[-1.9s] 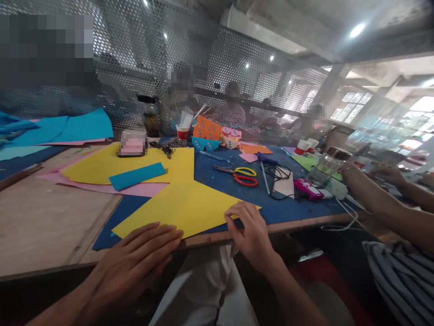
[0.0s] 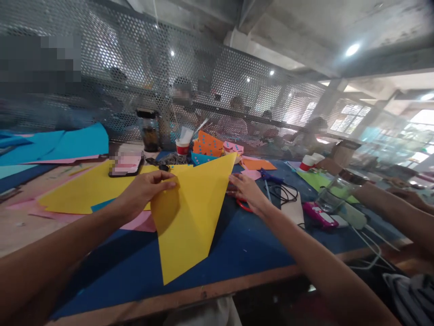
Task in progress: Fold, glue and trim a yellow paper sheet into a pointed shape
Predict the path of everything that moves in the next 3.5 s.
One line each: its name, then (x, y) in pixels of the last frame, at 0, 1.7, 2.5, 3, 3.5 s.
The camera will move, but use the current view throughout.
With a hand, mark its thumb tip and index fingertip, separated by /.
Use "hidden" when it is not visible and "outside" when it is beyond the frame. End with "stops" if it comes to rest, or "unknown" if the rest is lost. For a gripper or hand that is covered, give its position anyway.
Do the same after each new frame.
folded yellow paper sheet: (190, 210) (204, 240) (199, 248) (202, 206) (199, 199)
right hand: (225, 174)/(226, 175) (236, 166)/(227, 173) (238, 166)/(228, 175) (212, 195)/(215, 190) (216, 191)/(218, 185)

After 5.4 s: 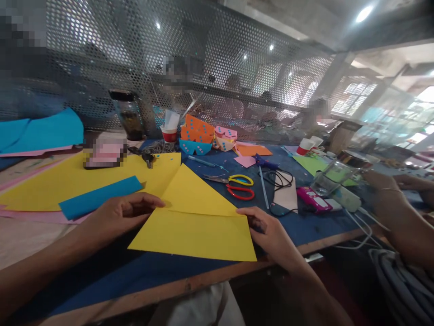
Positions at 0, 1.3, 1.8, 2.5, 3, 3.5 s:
right hand: (242, 227)/(232, 214) (249, 231)/(237, 233) (246, 229)/(240, 232) (249, 232)/(239, 229) stops

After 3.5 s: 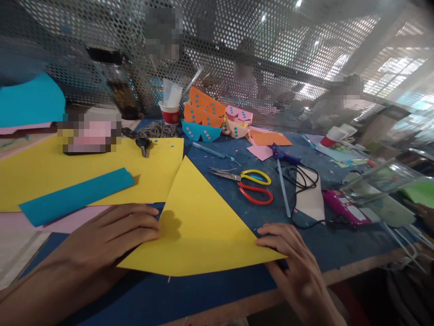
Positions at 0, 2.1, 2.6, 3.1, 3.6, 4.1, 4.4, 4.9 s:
folded yellow paper sheet: (198, 232) (196, 215) (197, 215) (200, 210) (203, 209) stops
right hand: (267, 246)/(258, 246) (263, 238)/(262, 246) (264, 236)/(263, 243) stops

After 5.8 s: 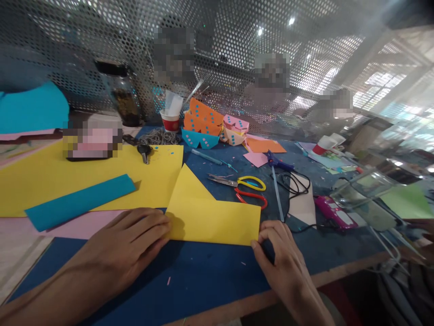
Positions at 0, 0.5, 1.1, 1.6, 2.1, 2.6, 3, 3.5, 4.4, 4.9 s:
left hand: (161, 242)/(174, 234) (163, 241)/(176, 232) (168, 255)/(182, 231) (169, 260)/(180, 232) (170, 265)/(181, 231) (171, 269)/(190, 239) (172, 269)/(188, 238) (175, 274)/(191, 239) (185, 282)/(199, 240) (193, 282)/(207, 243)

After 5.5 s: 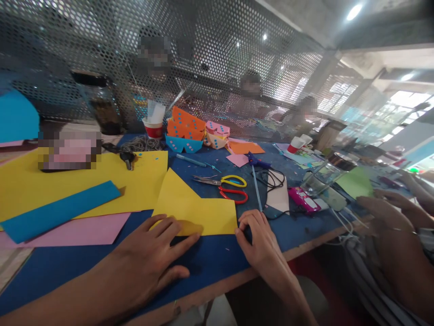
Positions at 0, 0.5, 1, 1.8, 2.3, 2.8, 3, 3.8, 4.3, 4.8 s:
left hand: (188, 267)/(201, 238) (188, 270)/(197, 238) (189, 268)/(198, 237) (190, 268)/(201, 237) (189, 268)/(198, 238) (185, 260)/(198, 237) (190, 241)/(198, 235) (191, 228)/(190, 228) (185, 230)/(189, 226) (175, 230)/(186, 226)
right hand: (244, 225)/(242, 231) (208, 229)/(202, 229) (212, 234)/(204, 225) (227, 236)/(218, 222) (238, 234)/(230, 223) (242, 231)/(231, 228) (237, 232)/(226, 232) stops

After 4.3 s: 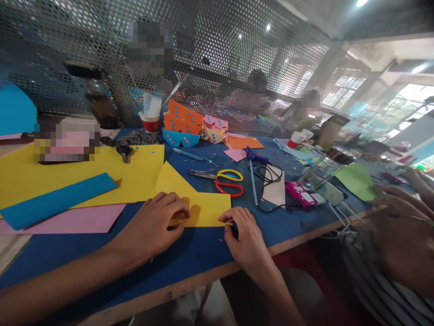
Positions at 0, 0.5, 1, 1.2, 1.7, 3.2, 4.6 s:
left hand: (180, 222)/(185, 218) (170, 222)/(182, 218) (153, 224)/(172, 217) (147, 226)/(169, 217) (151, 220)/(165, 215) (155, 218)/(167, 213) (148, 223)/(171, 213)

